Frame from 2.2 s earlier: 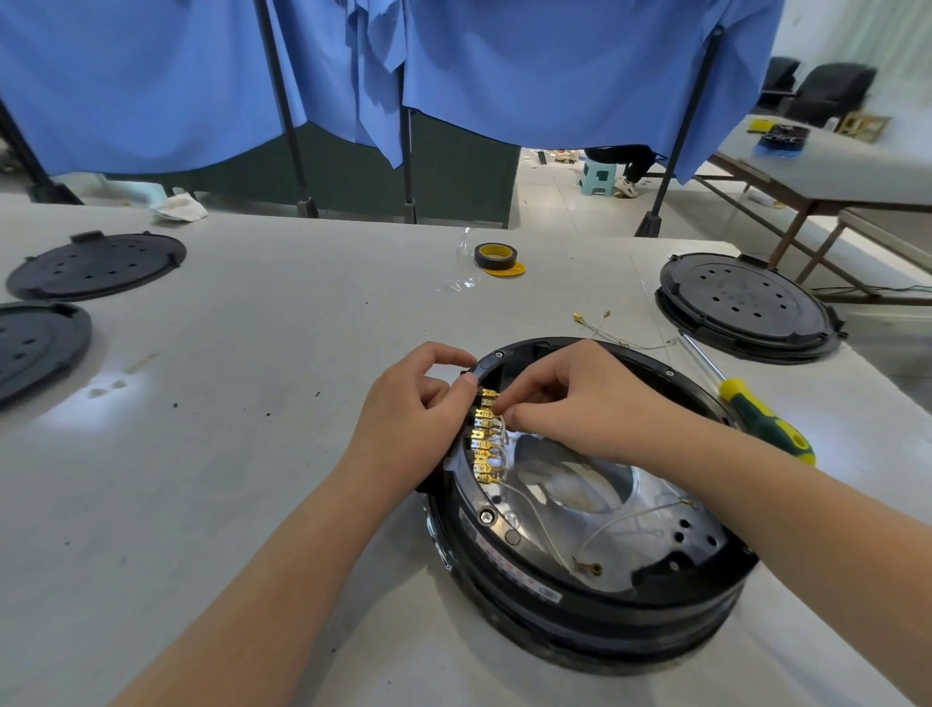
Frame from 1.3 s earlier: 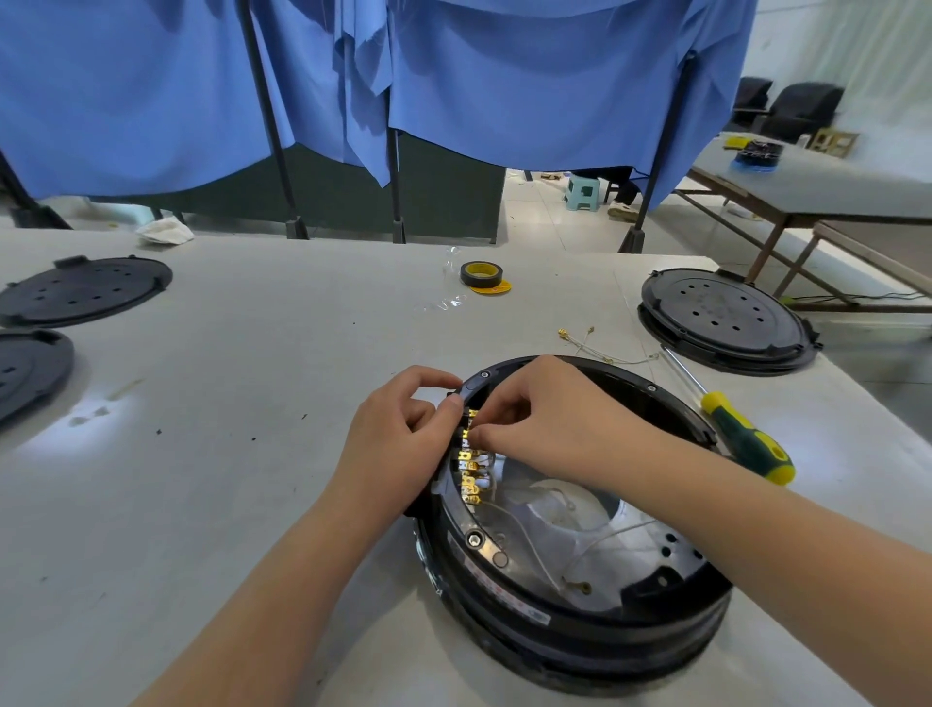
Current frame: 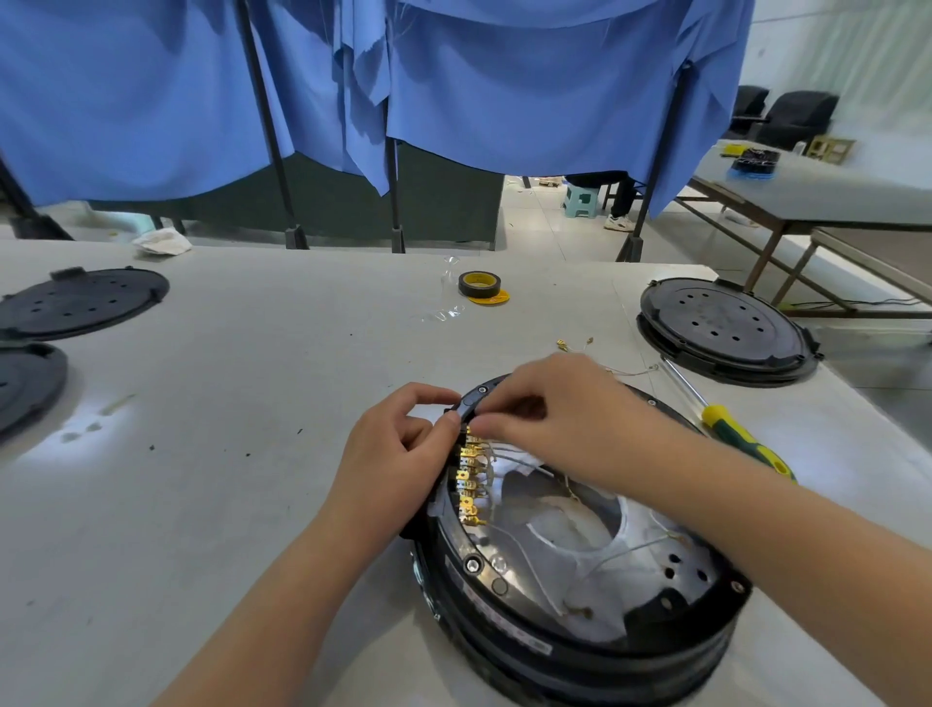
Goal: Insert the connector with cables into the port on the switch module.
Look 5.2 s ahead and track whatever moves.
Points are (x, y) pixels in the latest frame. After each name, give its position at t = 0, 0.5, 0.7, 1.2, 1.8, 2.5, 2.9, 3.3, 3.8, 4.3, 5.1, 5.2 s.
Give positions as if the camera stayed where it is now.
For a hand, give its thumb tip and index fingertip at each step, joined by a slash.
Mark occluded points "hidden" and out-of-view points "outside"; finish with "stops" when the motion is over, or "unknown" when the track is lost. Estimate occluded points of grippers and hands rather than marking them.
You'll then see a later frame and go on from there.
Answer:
white wire with brass terminals: hidden hidden hidden hidden hidden hidden (537, 375) (495, 466) (519, 465) (484, 474) stops
right hand: (464, 422)/(462, 427) (587, 373)/(579, 375) (574, 372)/(571, 374) (566, 382)/(564, 378) (577, 347)/(578, 350) (559, 357)/(558, 360) (515, 355)/(511, 350) (469, 477)/(468, 475) (466, 482)/(467, 478) (465, 481)/(455, 475) stops

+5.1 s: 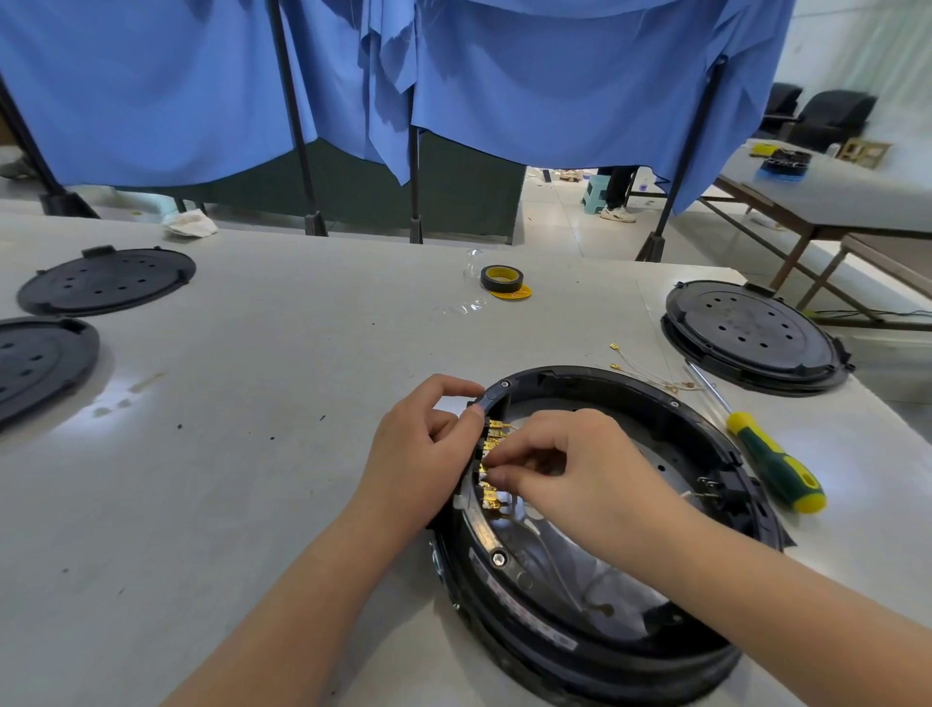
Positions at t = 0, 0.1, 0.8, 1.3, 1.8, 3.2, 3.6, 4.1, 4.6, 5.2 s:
white wire with brass terminals: (507, 469) (508, 469) (544, 456) stops
white wire with brass terminals: (636, 367) (636, 367) (636, 367) (636, 368) (636, 351) (553, 506) (556, 503) (556, 504) (553, 504) (587, 504)
left hand: (475, 406)/(488, 396) (476, 406)/(488, 396) (477, 406)/(487, 397) (476, 406)/(487, 397) (475, 406)/(486, 401) (469, 403)/(485, 399) (459, 405)/(483, 403) (453, 401)/(482, 399) (454, 402)/(482, 399) (481, 411)/(482, 398)
right hand: (486, 473)/(475, 467) (488, 473)/(476, 464) (613, 331)/(615, 335) (618, 347)/(623, 346) (613, 322)/(614, 330) (497, 498)/(486, 501) (500, 498)/(490, 501) (497, 499)/(488, 506) (491, 496)/(479, 497) (636, 391)/(619, 388)

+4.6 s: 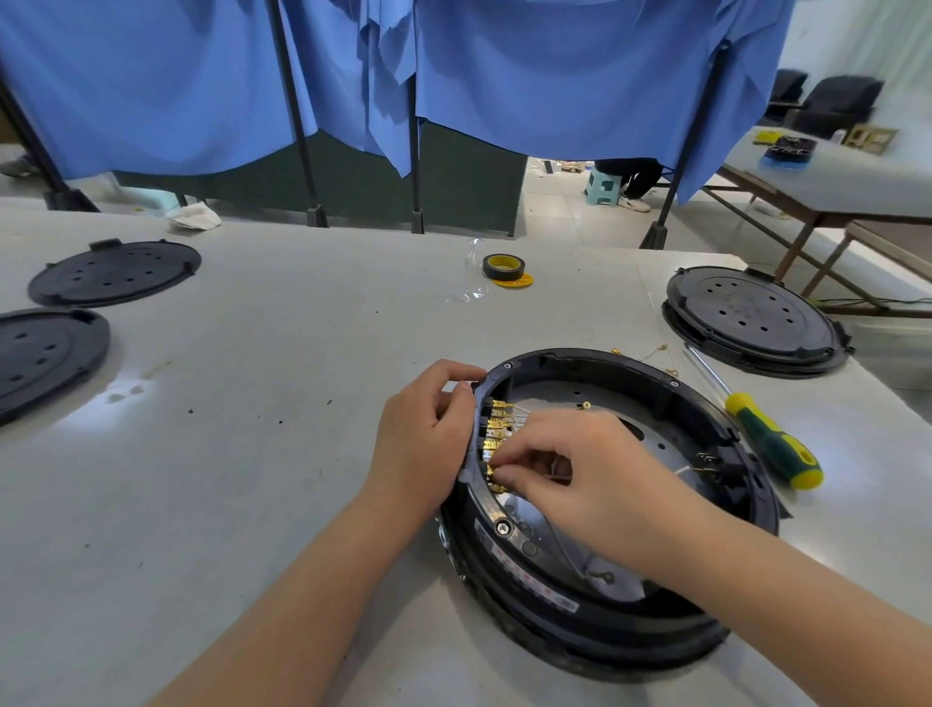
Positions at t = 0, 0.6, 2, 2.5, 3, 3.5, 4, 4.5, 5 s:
white wire with brass terminals: (553, 475) (586, 473) (586, 473) (586, 473) hidden hidden hidden hidden hidden
white wire with brass terminals: (626, 356) hidden (657, 324) (603, 347) (632, 405) (654, 444) (659, 450) stops
left hand: (457, 383)/(484, 380) (483, 391)/(485, 379) (593, 391)/(583, 341) (593, 321)/(604, 314) (655, 410)/(684, 400) (661, 441)/(683, 454) (661, 451)/(683, 457) (670, 448)/(685, 461) (673, 448)/(687, 461)
right hand: (494, 472)/(482, 472) (635, 368)/(618, 366) (661, 326)/(658, 332) (605, 365)/(611, 369) (684, 378)/(673, 381) (704, 399)/(683, 386) (702, 398)/(684, 385) (701, 402)/(683, 385) (698, 407)/(685, 389)

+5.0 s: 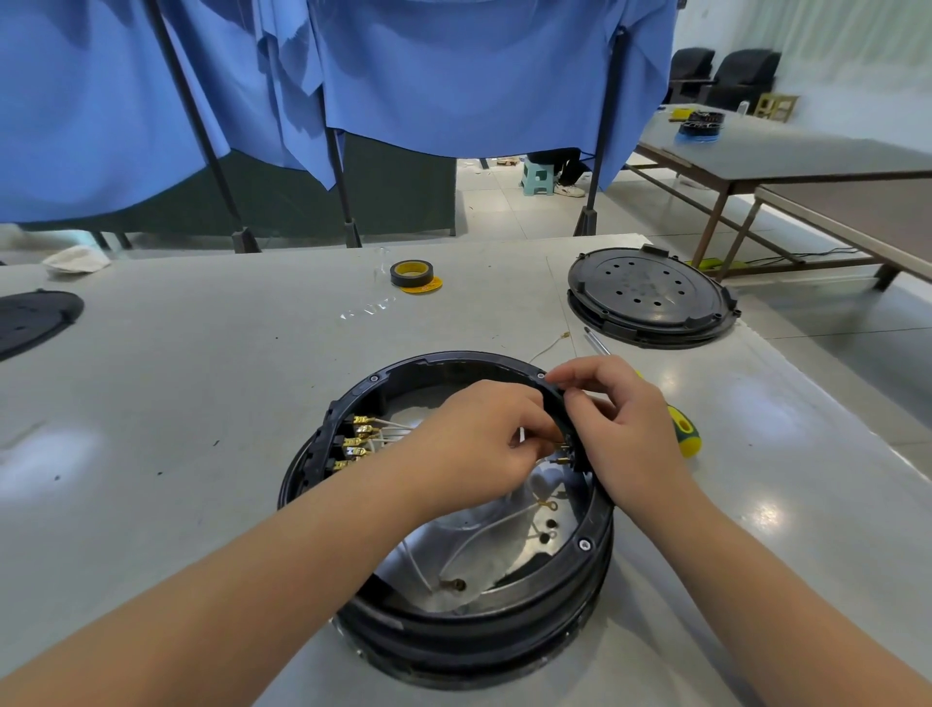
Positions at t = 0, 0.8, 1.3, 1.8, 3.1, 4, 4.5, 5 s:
white wire with brass terminals: (546, 350) (546, 350) (543, 353) (527, 325) (552, 368) (525, 404) (508, 414) (523, 433)
left hand: (548, 438)/(566, 448) (552, 438)/(571, 442) (554, 433)/(558, 440) (554, 417)/(553, 427) (479, 337)/(468, 293) (535, 403)/(545, 406) (549, 418)/(556, 394) (545, 431)/(552, 434)
right hand: (573, 394)/(549, 379) (581, 364)/(560, 352) (537, 356)/(533, 350) (534, 319)/(532, 323) (553, 370)/(556, 372) (545, 393)/(538, 396) (566, 376)/(540, 374) (564, 377)/(539, 375)

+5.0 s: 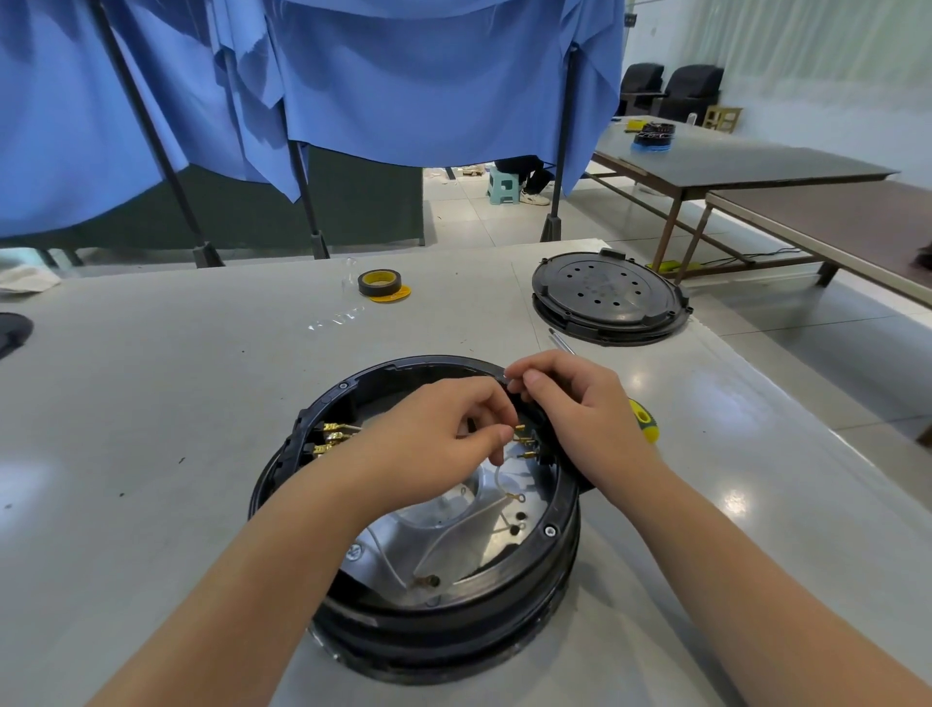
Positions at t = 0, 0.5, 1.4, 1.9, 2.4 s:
left hand: (511, 426)/(518, 429) (512, 439)/(527, 445) (519, 440)/(521, 452) stops

